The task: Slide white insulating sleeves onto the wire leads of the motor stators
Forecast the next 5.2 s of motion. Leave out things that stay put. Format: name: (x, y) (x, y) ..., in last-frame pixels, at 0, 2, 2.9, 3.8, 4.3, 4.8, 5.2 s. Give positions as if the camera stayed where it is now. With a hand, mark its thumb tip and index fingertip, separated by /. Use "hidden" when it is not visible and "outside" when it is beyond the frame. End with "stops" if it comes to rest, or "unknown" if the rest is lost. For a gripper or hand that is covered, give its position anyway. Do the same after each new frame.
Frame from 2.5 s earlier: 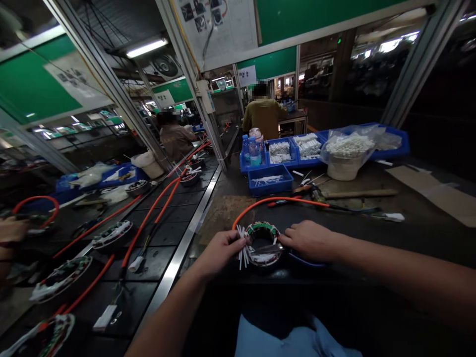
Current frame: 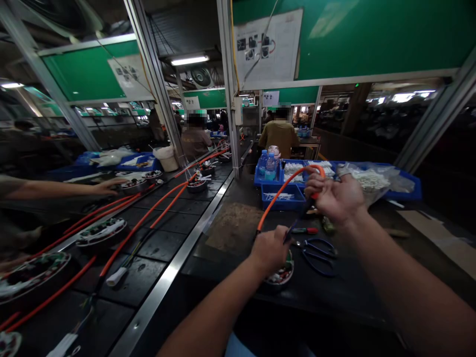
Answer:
motor stator with orange cable: (278, 268) (256, 251) stops
red and black marker pen: (300, 231) (298, 229) (318, 286) (277, 237) (326, 304) (313, 311) (301, 291)
left hand: (294, 246)/(291, 237) (263, 252)/(261, 258) (298, 315)/(287, 305) (247, 296)/(257, 328) (285, 316)/(271, 305) (266, 299)/(268, 304) (269, 290)/(268, 294)
right hand: (324, 169)/(315, 173) (335, 296)/(324, 290) (312, 284)/(303, 286) (265, 239)/(261, 236) (311, 304)/(304, 295) (298, 298)/(289, 303) (290, 276)/(283, 283)

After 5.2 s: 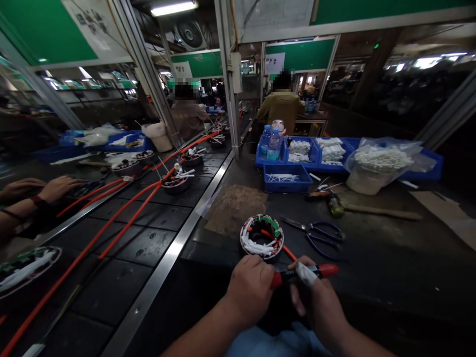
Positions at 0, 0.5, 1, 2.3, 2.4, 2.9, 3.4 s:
motor stator with orange cable: (262, 238) (262, 238) (262, 239) (235, 163) (235, 163) (233, 165) (229, 166)
red and black marker pen: (305, 274) (309, 206) stops
left hand: (274, 279)/(272, 282) (270, 280)/(277, 263) (283, 255)/(277, 237) (266, 203)/(254, 194) (266, 217)/(257, 200) (231, 219)/(231, 208) (222, 214)/(228, 211)
right hand: (297, 266)/(289, 271) (324, 227)/(325, 203) (330, 230)/(323, 219) (327, 230)/(319, 221) (328, 229)/(320, 220) (329, 229)/(321, 222) (327, 243)/(310, 228)

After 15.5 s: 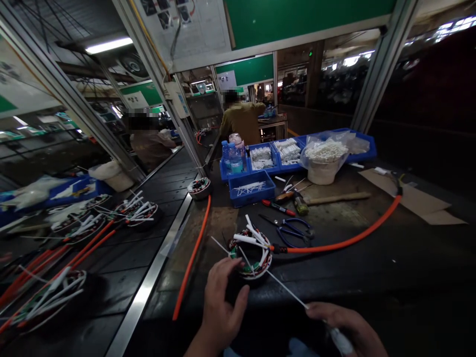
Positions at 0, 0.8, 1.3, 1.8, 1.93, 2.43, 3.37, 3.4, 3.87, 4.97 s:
motor stator with loose white sleeved leads and orange cable: (250, 255) (250, 255) (252, 253) (252, 253) (252, 253) (250, 254) (248, 258) (249, 258) (247, 251) (236, 251)
left hand: (243, 286)/(239, 262) (259, 261)/(267, 258) (265, 261)/(268, 256) (266, 263)/(269, 257) (262, 258)/(265, 253) (267, 273)/(276, 269) (248, 283)/(249, 254) (246, 285)/(250, 255) (271, 270)/(258, 258) (249, 272)/(240, 254)
right hand: (337, 346)/(325, 326) (270, 276)/(274, 267) (269, 276)/(274, 268) (270, 275)/(276, 269) (270, 276)/(276, 270) (272, 283)/(275, 282) (317, 256)/(304, 242) (331, 253)/(318, 242) unknown

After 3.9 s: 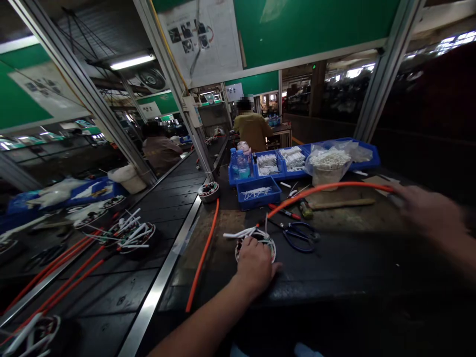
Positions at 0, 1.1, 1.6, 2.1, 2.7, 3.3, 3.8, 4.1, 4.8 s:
motor stator with loose white sleeved leads and orange cable: (255, 250) (245, 250) (247, 253) (246, 252) (245, 253) (242, 261) (241, 263) (241, 265) (245, 267)
left hand: (278, 268)/(266, 257) (257, 270)/(249, 253) (255, 276)/(249, 259) (254, 276)/(251, 259) (225, 252)/(236, 231) (243, 285)/(246, 266) (249, 276)/(245, 268) (237, 287)/(237, 264) (239, 286)/(240, 260)

